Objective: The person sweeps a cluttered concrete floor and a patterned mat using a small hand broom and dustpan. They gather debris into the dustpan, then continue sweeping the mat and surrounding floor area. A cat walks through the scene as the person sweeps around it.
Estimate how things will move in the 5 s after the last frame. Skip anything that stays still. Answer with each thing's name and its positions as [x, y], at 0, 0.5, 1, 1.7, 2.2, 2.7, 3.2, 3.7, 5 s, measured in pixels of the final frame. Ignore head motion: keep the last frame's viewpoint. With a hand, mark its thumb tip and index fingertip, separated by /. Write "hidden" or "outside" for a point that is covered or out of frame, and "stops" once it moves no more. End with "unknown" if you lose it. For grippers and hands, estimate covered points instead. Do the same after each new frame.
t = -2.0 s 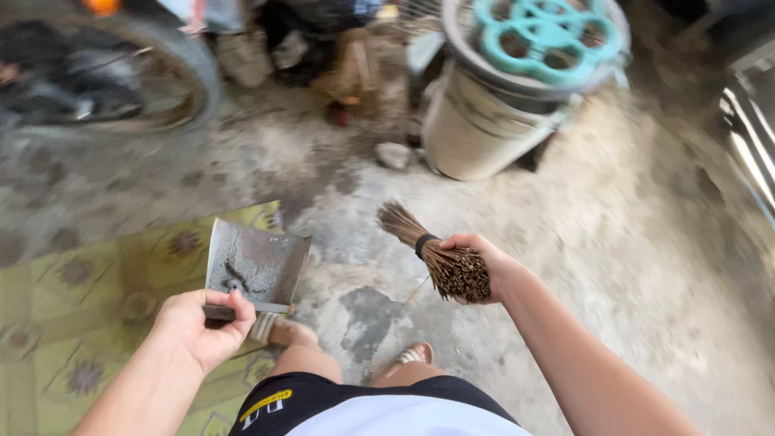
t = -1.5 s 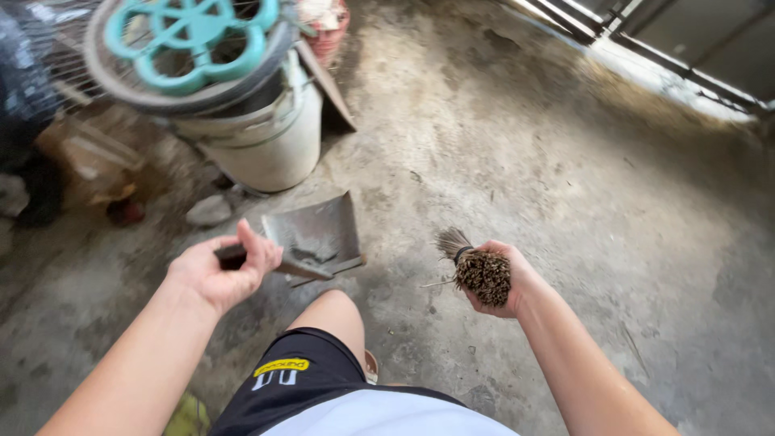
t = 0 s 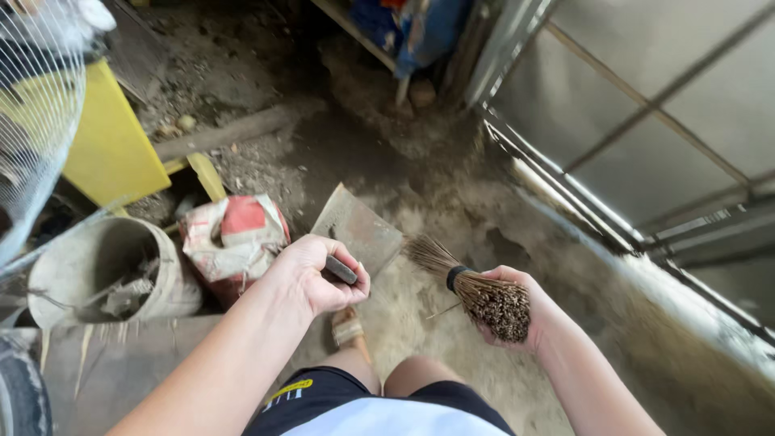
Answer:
brown stick hand broom with black band: [475, 289] [415, 83] outside outside outside outside outside outside outside
metal dustpan with long wooden handle: [354, 236] [303, 36] outside outside outside outside [268, 5] [284, 13] [356, 166]
left hand: [351, 260]/[343, 255] [295, 68]/[286, 70] [237, 60]/[200, 52] [228, 61]/[212, 74] [261, 40]/[245, 59] [328, 45]/[323, 65] [348, 52]/[341, 70] [323, 66]/[316, 81] outside
right hand: [486, 271]/[472, 285] [415, 65]/[409, 83] outside outside/[356, 1] outside outside outside outside outside

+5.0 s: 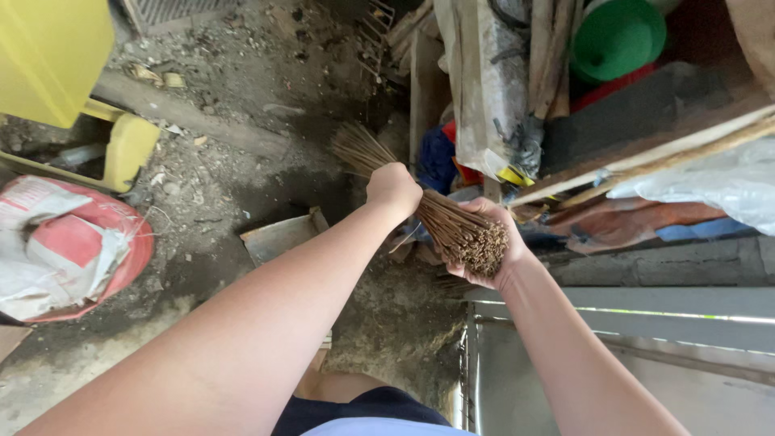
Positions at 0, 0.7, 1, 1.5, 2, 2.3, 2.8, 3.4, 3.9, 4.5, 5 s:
brown stick hand broom with black band: [430, 210] [469, 181] [364, 188] [213, 143] [133, 417] outside hidden hidden hidden hidden hidden
left hand: [412, 187]/[410, 188] [410, 241]/[403, 243] [305, 274]/[307, 274] [188, 417]/[178, 398] outside outside unknown
right hand: [464, 205]/[436, 219] [500, 183]/[471, 194] [385, 168]/[365, 181] [237, 102]/[205, 129] [133, 371]/[69, 430] outside unknown

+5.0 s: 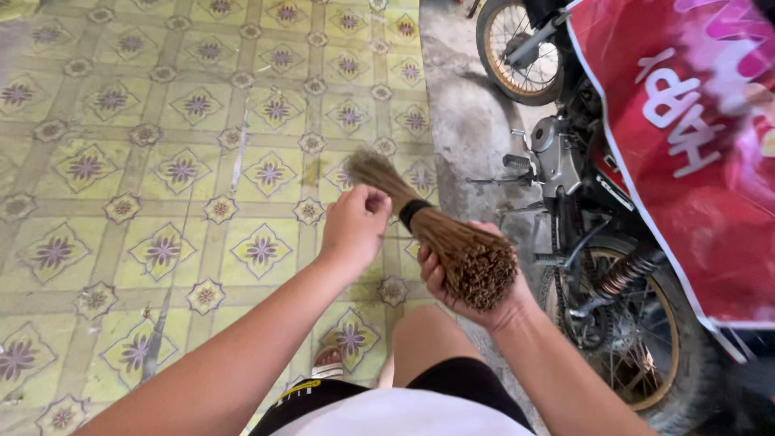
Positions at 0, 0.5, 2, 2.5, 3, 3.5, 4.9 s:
brown stick hand broom with black band: [436, 233] [461, 23] outside outside outside outside outside
left hand: [388, 204]/[380, 204] [415, 35]/[410, 40] outside outside outside outside outside
right hand: [473, 222]/[426, 232] [486, 14]/[459, 28] outside outside outside outside outside

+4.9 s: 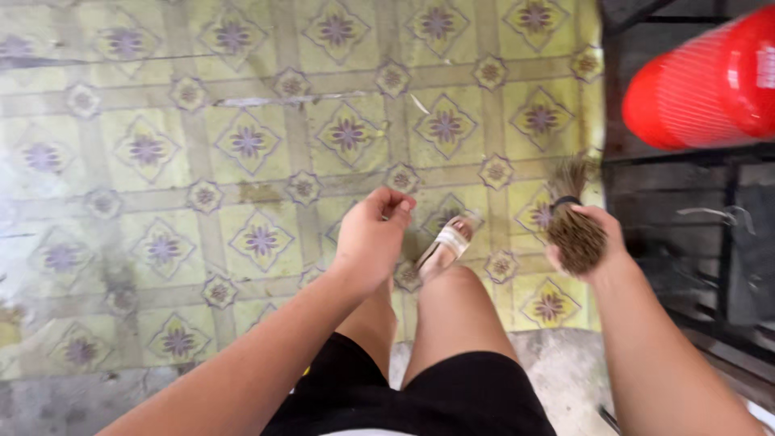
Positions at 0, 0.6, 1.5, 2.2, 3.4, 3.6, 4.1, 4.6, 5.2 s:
brown stick hand broom with black band: [573, 224] [576, 135] [605, 80] outside outside outside outside outside outside
left hand: [406, 204]/[406, 203] [491, 124]/[489, 126] [508, 80]/[506, 84] outside outside outside outside outside outside
right hand: [572, 201]/[559, 217] [611, 144]/[582, 159] [628, 90]/[603, 112] outside outside outside outside outside outside

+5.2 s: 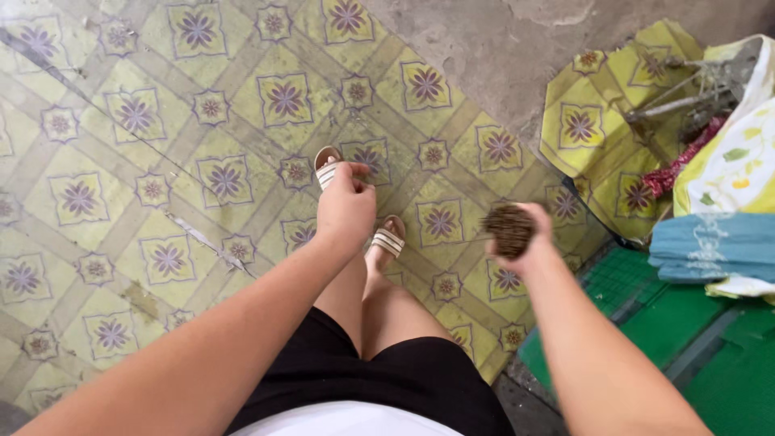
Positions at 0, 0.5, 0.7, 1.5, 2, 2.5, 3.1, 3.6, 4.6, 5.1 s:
brown stick hand broom with black band: [509, 229] [323, 9] outside outside outside outside outside outside outside outside
left hand: [366, 187]/[362, 174] [236, 1]/outside outside outside outside outside outside outside outside outside
right hand: [515, 201]/[500, 207] [372, 5]/[355, 31] outside outside outside outside outside outside outside outside

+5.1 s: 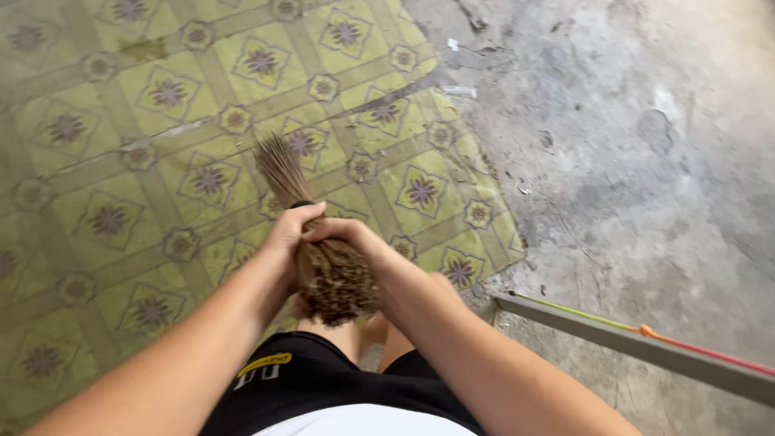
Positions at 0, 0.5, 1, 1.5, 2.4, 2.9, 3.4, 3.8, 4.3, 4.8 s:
brown stick hand broom with black band: [315, 236] [273, 219] [460, 110] [425, 120] [386, 132] [473, 32] [296, 59] outside [328, 57] [363, 63]
left hand: [323, 196]/[330, 217] [252, 200]/[268, 203] [315, 143]/[271, 137] [348, 99]/[342, 97] [349, 85]/[347, 84] [327, 84]/[328, 87] outside outside outside [274, 39]/[267, 29]
right hand: [316, 231]/[300, 251] [255, 185]/[250, 235] [482, 95]/[479, 112] [452, 103]/[437, 134] [394, 109]/[390, 128] [464, 36]/[461, 61] [312, 44]/[310, 55] outside [357, 47]/[352, 45] [369, 68]/[371, 90]

